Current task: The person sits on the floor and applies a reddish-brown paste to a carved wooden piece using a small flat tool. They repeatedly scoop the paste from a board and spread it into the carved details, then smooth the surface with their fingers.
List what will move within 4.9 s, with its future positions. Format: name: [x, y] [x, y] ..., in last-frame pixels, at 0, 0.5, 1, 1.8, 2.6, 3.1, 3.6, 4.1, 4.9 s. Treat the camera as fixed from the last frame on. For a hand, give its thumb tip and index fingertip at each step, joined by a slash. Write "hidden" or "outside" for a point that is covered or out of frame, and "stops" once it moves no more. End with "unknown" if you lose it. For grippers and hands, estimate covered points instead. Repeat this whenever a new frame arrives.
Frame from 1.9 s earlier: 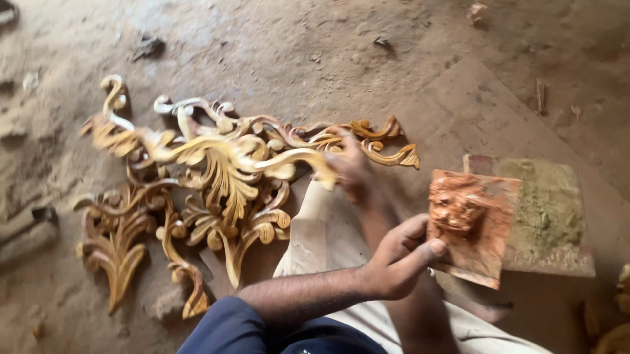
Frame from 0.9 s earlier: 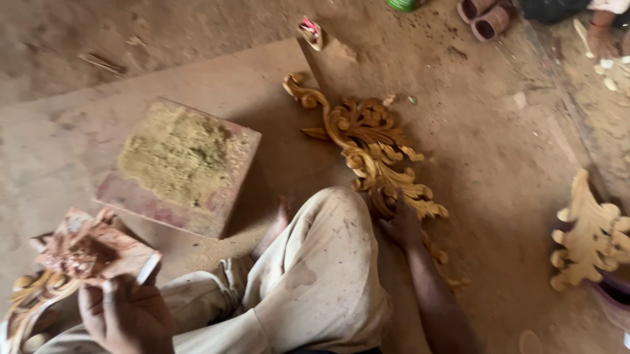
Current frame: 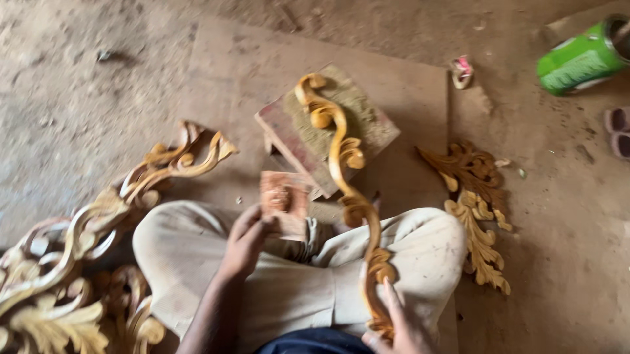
small square board with reddish paste: [285, 204] [299, 240] [309, 228] [176, 81] [210, 75] [219, 77] [224, 76] [220, 74] [283, 119]
slender carved wooden scroll: [351, 200] [336, 199] [342, 188] [315, 202] [302, 206] [299, 207] [300, 203] [301, 195] [345, 225]
left hand: [269, 217]/[278, 209] [278, 239]/[293, 234] [281, 229]/[294, 227] [177, 105]/[179, 93] [207, 94]/[215, 82] [216, 96]/[224, 84] [219, 93]/[226, 83] [214, 94]/[224, 79] [281, 137]/[287, 124]
right hand: [367, 330]/[393, 276] [313, 256]/[310, 224] [328, 250]/[335, 243] [345, 263]/[371, 211] [345, 271]/[364, 217] [282, 181]/[284, 163] [287, 183]/[288, 161] [293, 186]/[299, 164] [301, 169]/[293, 145]

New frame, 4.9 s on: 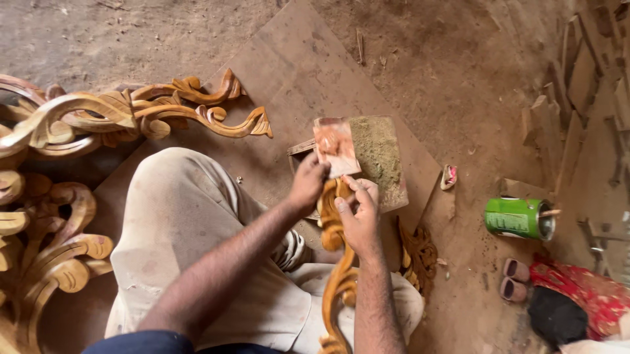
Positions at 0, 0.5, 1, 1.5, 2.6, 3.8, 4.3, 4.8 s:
small square board with reddish paste: [336, 148] [337, 155] [343, 160] [353, 161] [353, 163] [353, 165] [353, 164] [360, 163]
slender carved wooden scroll: [342, 270] [339, 281] [339, 283] [345, 287] [345, 292] [347, 293] stops
left hand: [325, 161]/[335, 154] [330, 166]/[341, 158] [335, 172]/[345, 164] [342, 175]/[351, 170] [340, 175]/[349, 170] [342, 176]/[352, 169] [342, 178]/[355, 170] [348, 180]/[360, 172]
right hand: [339, 204]/[344, 180] [357, 206]/[345, 188] [353, 212]/[347, 197] [363, 187]/[360, 169] [365, 222]/[353, 206] [370, 219]/[355, 205] [358, 223]/[357, 198] [368, 199]/[349, 178]

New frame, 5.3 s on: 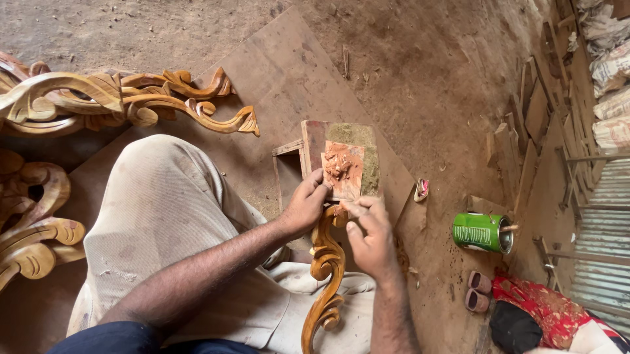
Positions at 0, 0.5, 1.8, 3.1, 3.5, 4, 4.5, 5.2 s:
small square board with reddish paste: [343, 170] [342, 170] [341, 174] [359, 192] [358, 193] [354, 193] [348, 190] [344, 187]
left hand: [328, 184]/[340, 177] [327, 183]/[338, 173] [331, 188]/[344, 176] [347, 211]/[361, 200] [343, 209]/[358, 200] [340, 208]/[355, 199] [337, 206]/[351, 196] [333, 204]/[345, 194]
right hand: [352, 223]/[343, 204] [352, 225]/[340, 210] [348, 231]/[352, 201] [359, 258]/[355, 223] [354, 258]/[355, 234] [352, 260]/[350, 234] [347, 253]/[350, 238] [341, 249]/[343, 233]

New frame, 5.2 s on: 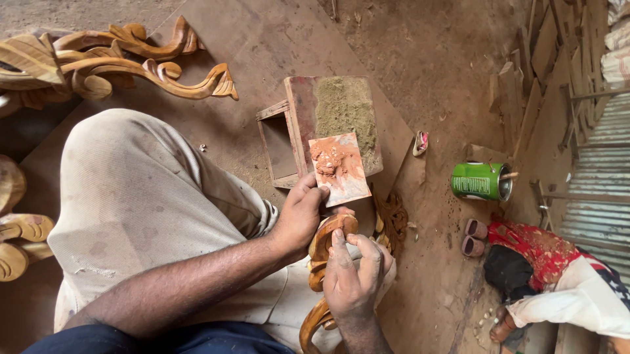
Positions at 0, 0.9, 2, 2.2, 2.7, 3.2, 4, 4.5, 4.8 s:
small square board with reddish paste: [339, 169] [339, 170] [321, 164] [320, 164] [322, 166] [322, 168] [299, 156] [231, 102] [219, 82]
slender carved wooden scroll: [320, 300] [329, 304] [332, 299] [327, 299] [318, 268] [313, 272] [298, 298] [295, 235] [301, 200]
left hand: [326, 190]/[340, 178] [324, 191]/[339, 175] [305, 188]/[319, 175] [303, 187]/[315, 174] [305, 189]/[318, 176] [305, 192]/[319, 178] [284, 167]/[298, 165] [221, 120]/[237, 111] [225, 112]/[227, 93]
right hand: [336, 245]/[337, 230] [346, 256]/[359, 237] [344, 299]/[364, 280] [330, 289]/[346, 273] [312, 263]/[322, 242] [323, 277]/[323, 257] outside [346, 351]/[364, 332] [331, 288]/[338, 273]

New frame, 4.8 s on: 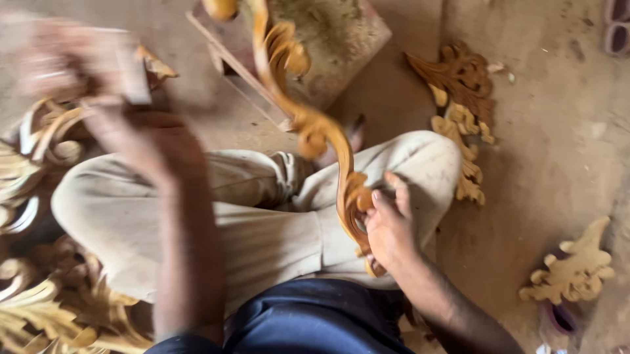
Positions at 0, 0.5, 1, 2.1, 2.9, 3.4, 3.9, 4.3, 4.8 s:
small square board with reddish paste: [79, 64] [273, 70] [278, 71] [259, 68] [255, 66] [252, 64] stops
slender carved wooden scroll: [300, 118] [314, 159] [306, 159] [304, 159] stops
left hand: [115, 91]/[106, 67] [273, 103]/[276, 86] [272, 98]/[276, 78] [260, 96]/[266, 84] [257, 93]/[263, 84] [257, 92]/[263, 83] stops
right hand: [376, 194]/[385, 172] [365, 160]/[379, 128] [342, 195]/[327, 188] [343, 195]/[329, 191] [350, 208]/[328, 194] [345, 206]/[328, 193] [349, 206]/[329, 200] [348, 199]/[322, 192] [353, 199]/[332, 194]

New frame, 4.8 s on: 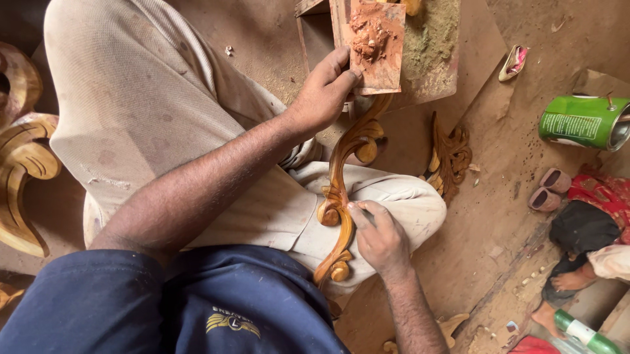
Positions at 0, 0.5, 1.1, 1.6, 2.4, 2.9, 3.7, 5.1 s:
small square board with reddish paste: [376, 47] [374, 49] [389, 68] [389, 75] [391, 96] [391, 128] [387, 155] [389, 121]
slender carved wooden scroll: [341, 152] [339, 152] [339, 153] [338, 154] [338, 163] [341, 165] [344, 186] [340, 165]
left hand: [358, 71]/[368, 65] [358, 74]/[368, 68] [359, 83]/[375, 80] [360, 86]/[374, 89] [357, 98]/[374, 102] [360, 118]/[375, 125] [364, 140]/[374, 150] [360, 109]/[365, 118]
right hand: [363, 220]/[352, 204] [362, 221]/[346, 207] [362, 222]/[350, 208] [357, 229]/[341, 220] [370, 225]/[373, 216] [387, 208]/[400, 199] [368, 191]/[412, 164] [281, 232]/[331, 204]

